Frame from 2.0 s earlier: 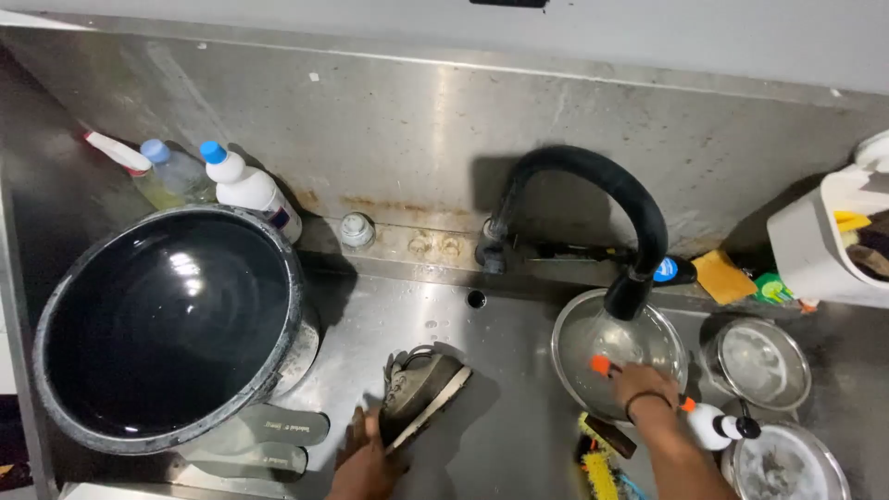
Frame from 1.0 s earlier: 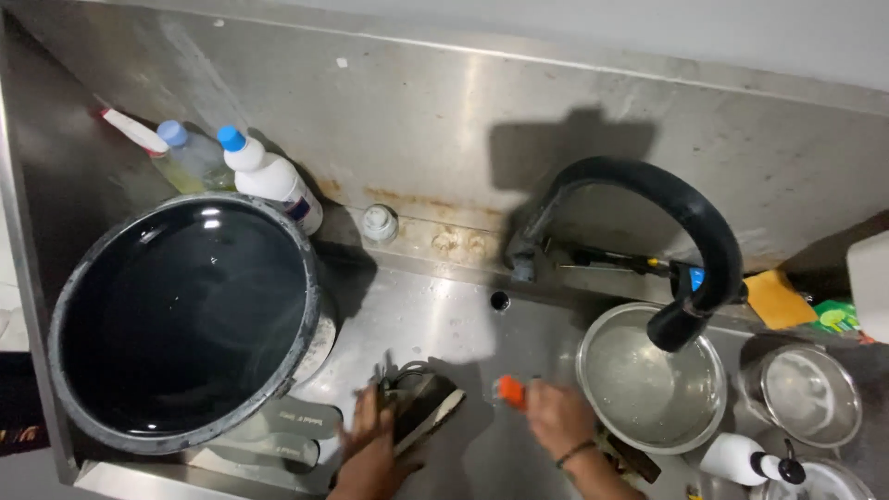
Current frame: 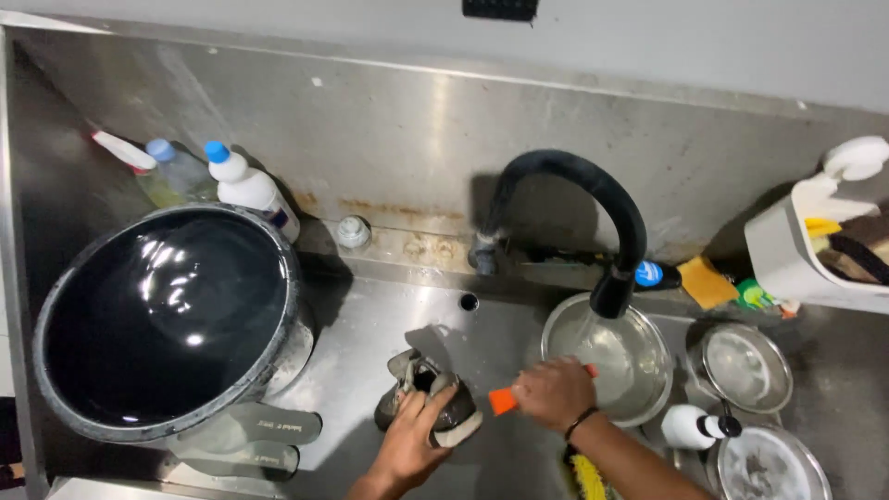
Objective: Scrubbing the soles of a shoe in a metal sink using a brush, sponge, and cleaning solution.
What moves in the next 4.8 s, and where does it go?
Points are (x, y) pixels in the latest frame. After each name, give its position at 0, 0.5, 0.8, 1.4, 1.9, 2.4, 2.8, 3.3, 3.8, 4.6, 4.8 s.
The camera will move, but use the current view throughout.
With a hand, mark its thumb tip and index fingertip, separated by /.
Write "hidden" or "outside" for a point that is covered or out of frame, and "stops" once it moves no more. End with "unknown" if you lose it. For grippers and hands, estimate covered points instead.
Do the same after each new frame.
grey sneaker: (431, 399) (410, 402) (413, 405) (435, 393) (422, 410) (453, 391) (437, 389) (432, 397) (402, 400) (407, 403) (386, 396)
orange and black handled brush: (542, 387) (487, 407) (482, 405) (502, 406) (521, 410) (587, 382) (523, 427) (524, 415) (620, 370) (498, 400) (519, 453)
left hand: (451, 438)/(452, 387) (430, 445)/(423, 393) (437, 445)/(418, 397) (444, 433)/(423, 380) (420, 454)/(406, 392) (440, 450)/(470, 388) (412, 452)/(454, 394) (419, 456)/(432, 395) (402, 448)/(374, 396) (393, 447)/(378, 384) (354, 423)/(321, 407)
right hand: (523, 388)/(536, 400) (482, 401)/(494, 411) (477, 391)/(489, 407) (499, 387)/(511, 412) (514, 405)/(514, 414) (584, 368)/(594, 396) (522, 415)/(531, 436) (512, 406)/(523, 418) (604, 364)/(605, 370) (489, 389)/(488, 399) (510, 453)/(505, 450)

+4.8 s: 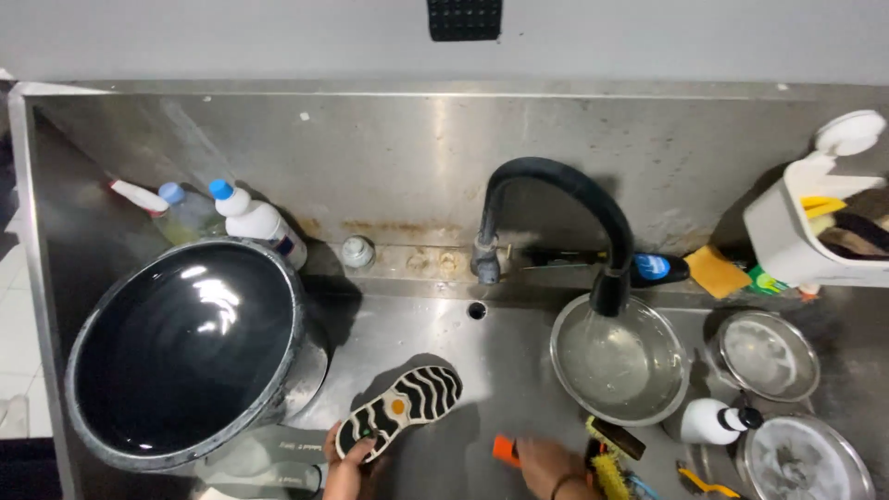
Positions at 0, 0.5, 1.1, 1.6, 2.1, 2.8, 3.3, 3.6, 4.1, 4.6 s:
grey sneaker: (400, 410) (436, 393) (440, 403) (445, 409) (465, 395) (443, 401) (462, 403) (456, 406) (431, 397) (427, 395)
orange and black handled brush: (536, 461) (544, 490) stops
white bottle with black pump: (713, 421) (713, 421) (702, 419) (704, 415) (552, 471) (472, 465) (488, 455) (488, 459) (484, 456) (494, 447)
left hand: (369, 438)/(337, 425) (389, 400)/(415, 409) (391, 430)/(415, 441) (400, 413)/(421, 423) (460, 455)/(453, 394) (442, 470)/(431, 399) (438, 462)/(444, 431) (412, 425)/(420, 420) (444, 409)/(432, 382) (449, 431)/(456, 436)
right hand: (528, 462)/(523, 459) (608, 422)/(594, 416) (707, 422)/(744, 391) (736, 395)/(747, 379) (552, 452)/(557, 396) (467, 431)/(469, 398) (491, 414)/(498, 386) (484, 421)/(491, 390) (465, 418)/(463, 378) (469, 411)/(461, 372)

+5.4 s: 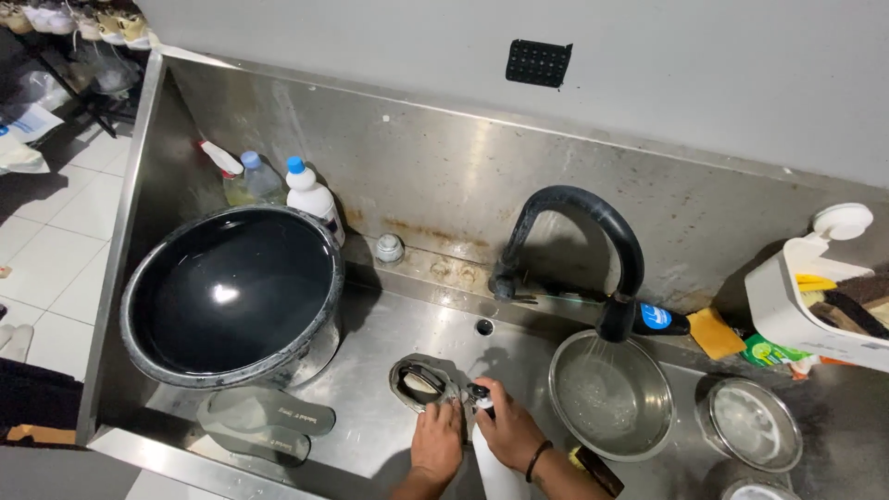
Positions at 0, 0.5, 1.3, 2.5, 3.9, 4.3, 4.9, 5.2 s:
grey sneaker: (433, 393) (447, 402) (468, 412) (436, 407) hidden hidden hidden (447, 413)
white bottle with black pump: (496, 456) (511, 462) (509, 460) outside (691, 486) stops
yellow-bristled scrub brush: outside outside outside outside hidden hidden outside (637, 481)
left hand: (455, 425)/(456, 398) (429, 395)/(424, 405) (449, 418)/(471, 412) (402, 377)/(401, 388) unknown
right hand: (480, 411)/(477, 384) (497, 425)/(495, 400) (501, 428)/(499, 390) outside/(762, 481) unknown

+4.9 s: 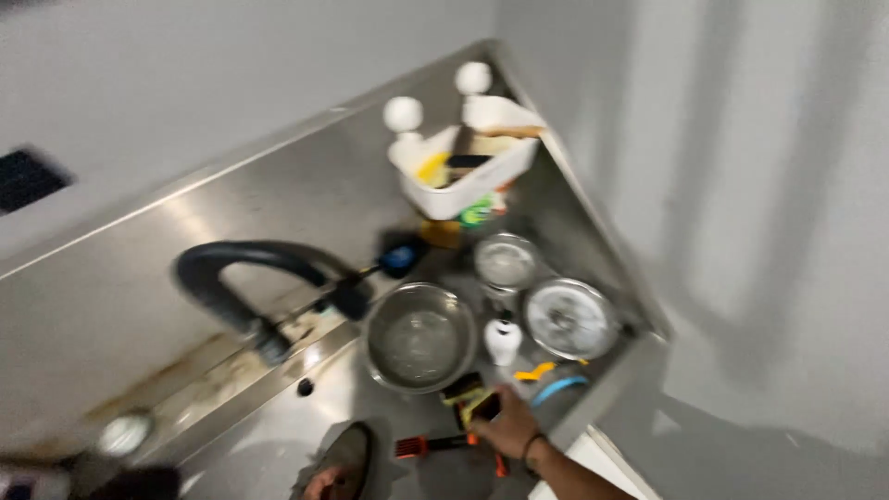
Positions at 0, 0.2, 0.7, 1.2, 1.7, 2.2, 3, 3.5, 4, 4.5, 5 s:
grey sneaker: hidden (308, 487) (308, 487) (308, 487) (313, 482) outside outside (315, 496) (309, 491) outside (309, 485)
orange and black handled brush: (435, 444) (435, 444) (435, 439) (450, 419) stops
yellow-bristled scrub brush: (481, 407) (456, 365) (438, 401) (439, 391) (331, 381) (300, 453) (284, 497) (283, 495) (250, 476) (264, 466) (288, 420)
right hand: (459, 425)/(478, 400) (451, 377)/(474, 355) (453, 431)/(458, 409) (470, 419)/(467, 405) (346, 402)/(345, 379) (316, 475)/(323, 451) (304, 494)/(316, 470) outside/(313, 483) (275, 483)/(285, 469) (279, 479)/(290, 467) (291, 446)/(304, 444)

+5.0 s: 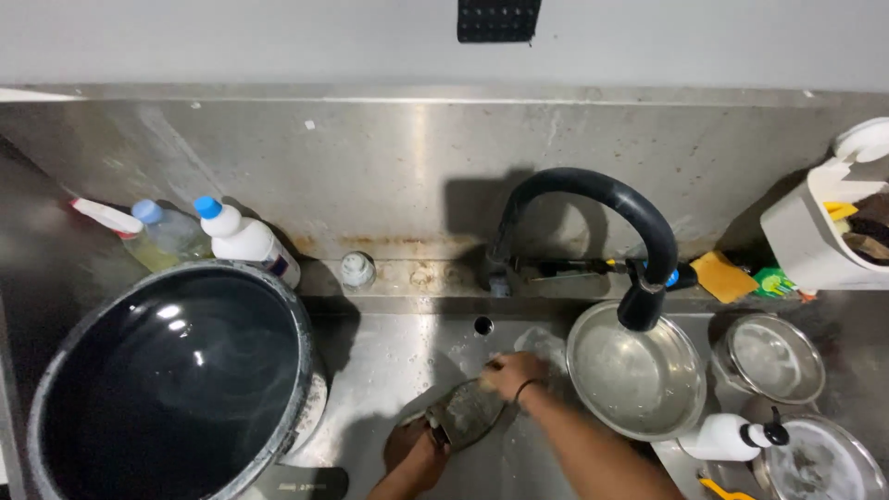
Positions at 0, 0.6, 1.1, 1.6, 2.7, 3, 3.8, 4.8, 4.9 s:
grey sneaker: (456, 417) (449, 412) (444, 414) (445, 416) (451, 399) (440, 406) (450, 413) stops
yellow-bristled scrub brush: (497, 367) (449, 403) (444, 406) (437, 422) (525, 361) (454, 388) (503, 376) (463, 397) (504, 377)
left hand: (449, 438)/(447, 428) (445, 427)/(447, 414) (445, 439)/(443, 423) (451, 429)/(440, 416) (451, 409)/(426, 409) (440, 414)/(422, 394) (400, 441)/(408, 424) (438, 439)/(419, 436) (430, 445)/(411, 451)
right hand: (471, 382)/(478, 385) (438, 432)/(447, 404) (429, 427)/(428, 411) (462, 409)/(475, 386) (514, 379)/(520, 371) (447, 400)/(452, 396) (479, 386)/(486, 377) (461, 405)/(476, 380) (483, 392)/(492, 376)

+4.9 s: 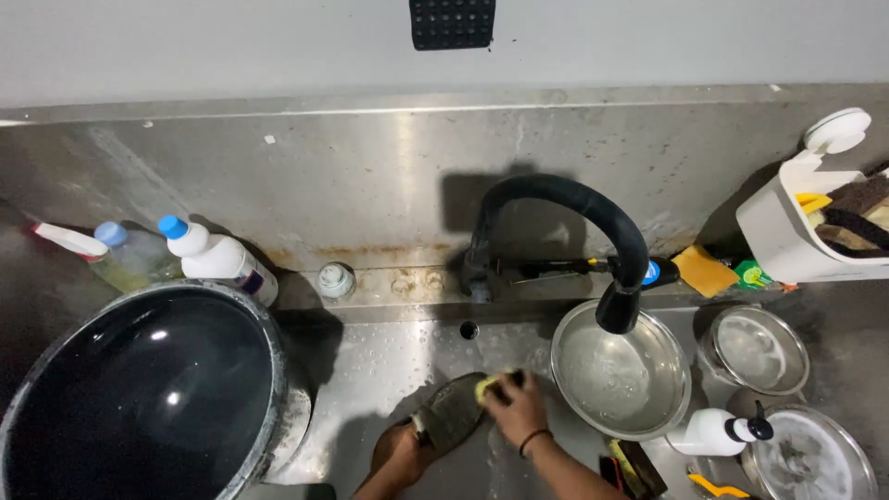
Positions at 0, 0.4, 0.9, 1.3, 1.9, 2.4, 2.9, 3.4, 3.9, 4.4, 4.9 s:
grey sneaker: (444, 417) (448, 417) (446, 412) (444, 433) (449, 434) (452, 424) (458, 408) (471, 428) (459, 433) (449, 432) (449, 443)
yellow-bristled scrub brush: (496, 386) (468, 415) (565, 356) (464, 427) (476, 373) (469, 453) (470, 448) (605, 392) (492, 404) (479, 404) (474, 422)
left hand: (425, 457)/(406, 464) (453, 442)/(444, 415) (438, 426)/(433, 430) (437, 424)/(429, 443) (438, 427)/(442, 441) (432, 424)/(431, 423) (446, 439)/(446, 441) (454, 439)/(440, 441) (448, 433)/(466, 421) (454, 440)/(467, 419) (439, 452)/(459, 416)
right hand: (475, 402)/(483, 386) (463, 436)/(467, 415) (547, 384)/(556, 363) (459, 440)/(463, 420) (473, 374)/(464, 376) (467, 467)/(464, 434) (481, 421)/(483, 446) (591, 417)/(596, 392) (485, 444)/(479, 413) (471, 435)/(467, 414) (473, 447)/(472, 423)

